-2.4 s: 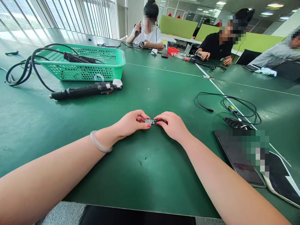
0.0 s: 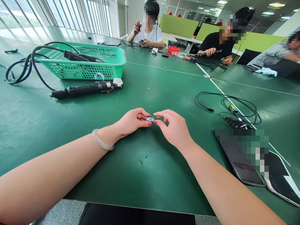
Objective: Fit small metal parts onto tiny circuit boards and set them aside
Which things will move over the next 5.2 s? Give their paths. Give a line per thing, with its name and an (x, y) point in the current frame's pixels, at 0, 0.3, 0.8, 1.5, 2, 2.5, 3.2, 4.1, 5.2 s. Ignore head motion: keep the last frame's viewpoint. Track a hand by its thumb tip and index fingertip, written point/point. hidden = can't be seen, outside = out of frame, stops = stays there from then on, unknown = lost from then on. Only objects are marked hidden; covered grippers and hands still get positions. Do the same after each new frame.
tiny circuit board: (150, 119) (151, 114) (154, 111) (154, 112) (126, 107) (95, 102) hidden (146, 113) (152, 119)
left hand: (152, 124)/(149, 118) (153, 119)/(151, 112) (153, 120)/(155, 107) (154, 111)/(156, 108) (128, 109)/(131, 108) (100, 106)/(94, 101) (107, 95)/(104, 96) (147, 111)/(150, 109) (156, 120)/(160, 113)
right hand: (156, 120)/(153, 116) (156, 118)/(153, 115) (159, 113)/(157, 112) (155, 114)/(154, 113) (153, 117)/(152, 115) (160, 115)/(157, 114) (163, 114)/(158, 115) (160, 125)/(157, 122) (158, 118)/(154, 118)

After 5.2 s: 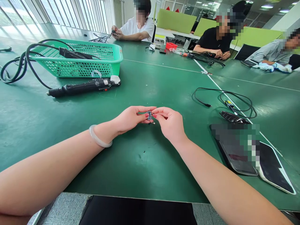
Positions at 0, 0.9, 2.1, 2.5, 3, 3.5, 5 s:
tiny circuit board: (150, 115) (150, 116) (149, 115) (149, 115) (142, 109) (143, 110) (146, 114)
small curved metal piece: (145, 121) (145, 121) (145, 121) (145, 121) (145, 121) (145, 121) (148, 115)
left hand: (153, 116)/(157, 109) (152, 116)/(158, 109) (152, 115)/(156, 108) (151, 117)/(155, 109) (146, 109)/(148, 105) (146, 113)/(148, 107) (151, 117)/(148, 112)
right hand: (155, 114)/(152, 113) (155, 114)/(152, 113) (154, 114)/(151, 115) (152, 115)/(153, 113) (152, 120)/(150, 117) (149, 118)/(148, 122) (153, 115)/(146, 113)

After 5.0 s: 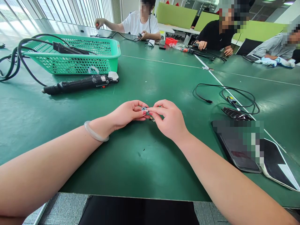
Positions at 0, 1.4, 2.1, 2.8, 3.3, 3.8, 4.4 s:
tiny circuit board: (145, 111) (146, 114) (147, 114) (148, 117) (146, 114) (144, 109) (146, 114)
left hand: (150, 113)/(147, 109) (151, 120)/(148, 113) (151, 120)/(148, 113) (150, 123)/(150, 116) (152, 116)/(149, 112) (145, 109)/(146, 106) (149, 117)/(147, 112)
right hand: (153, 112)/(146, 110) (147, 115)/(149, 114) (150, 114)/(148, 114) (154, 114)/(151, 118) (154, 112)/(147, 112) (152, 116)/(149, 117) (153, 112)/(149, 114)

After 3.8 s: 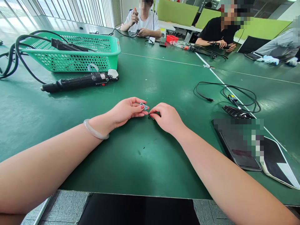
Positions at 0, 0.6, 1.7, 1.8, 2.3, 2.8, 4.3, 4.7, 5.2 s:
left hand: (145, 107)/(146, 104) (149, 115)/(147, 110) (148, 109)/(146, 106) (147, 107)/(145, 105) (145, 106)/(144, 104) (149, 112)/(143, 106) (150, 117)/(143, 111) stops
right hand: (152, 114)/(149, 116) (153, 110)/(149, 112) (152, 107)/(145, 107) (154, 106)/(147, 103) (148, 117)/(147, 119) (152, 107)/(149, 109) (154, 110)/(149, 111) (152, 111)/(149, 112) (153, 108)/(155, 108)

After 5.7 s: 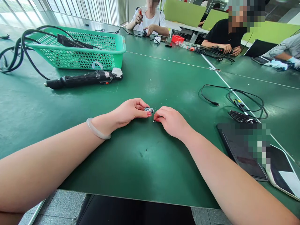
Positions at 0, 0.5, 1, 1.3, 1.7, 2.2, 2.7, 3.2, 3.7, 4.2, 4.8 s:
tiny circuit board: (149, 109) (149, 111) (150, 113) (151, 115) (150, 116) (151, 115) (152, 113) (157, 107) (147, 110) (127, 106) (106, 102)
small rectangular metal frame: (154, 121) (157, 118) (158, 118) (156, 114) (152, 116) (151, 115) hidden hidden hidden hidden hidden
left hand: (152, 115)/(147, 109) (152, 116)/(147, 110) (152, 119)/(148, 112) (152, 121)/(149, 112) (153, 122)/(150, 113) (152, 122)/(150, 114) (152, 119)/(152, 109) (152, 119)/(153, 103) (152, 111)/(156, 108) (103, 99)/(107, 103) (103, 102)/(103, 103)
right hand: (159, 117)/(155, 121) (162, 117)/(157, 120) (163, 116)/(161, 120) (163, 112)/(159, 116) (158, 114)/(155, 117) (158, 113)/(154, 115) (156, 115)/(153, 112) (161, 110)/(158, 107) (150, 113)/(149, 113) (157, 114)/(154, 109) (158, 114)/(155, 109)

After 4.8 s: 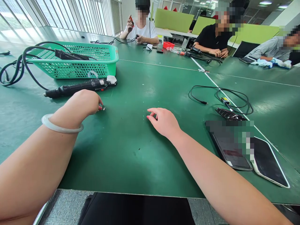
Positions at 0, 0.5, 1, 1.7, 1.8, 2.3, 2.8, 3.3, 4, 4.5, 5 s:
tiny circuit board: (102, 108) (115, 105) (131, 101) (136, 109) (138, 110) (143, 115) (143, 113) (143, 113) (144, 113) (144, 113) (137, 109)
left hand: (99, 108)/(99, 108) (115, 103)/(113, 104) (134, 102)/(138, 103) (137, 111)/(143, 107) (138, 112)/(144, 107) (146, 122)/(151, 112) (147, 116)/(152, 110) (146, 120)/(150, 108) (146, 119)/(150, 108) (146, 117)/(150, 109) (140, 109)/(144, 106)
right hand: (149, 116)/(147, 112) (150, 116)/(148, 112) (153, 114)/(148, 112) (148, 120)/(145, 121) (149, 118)/(146, 122) (146, 114)/(149, 115) (146, 113)/(146, 114) (147, 113)/(147, 115) (148, 113)/(147, 116) (148, 113)/(148, 116) (154, 113)/(155, 115)

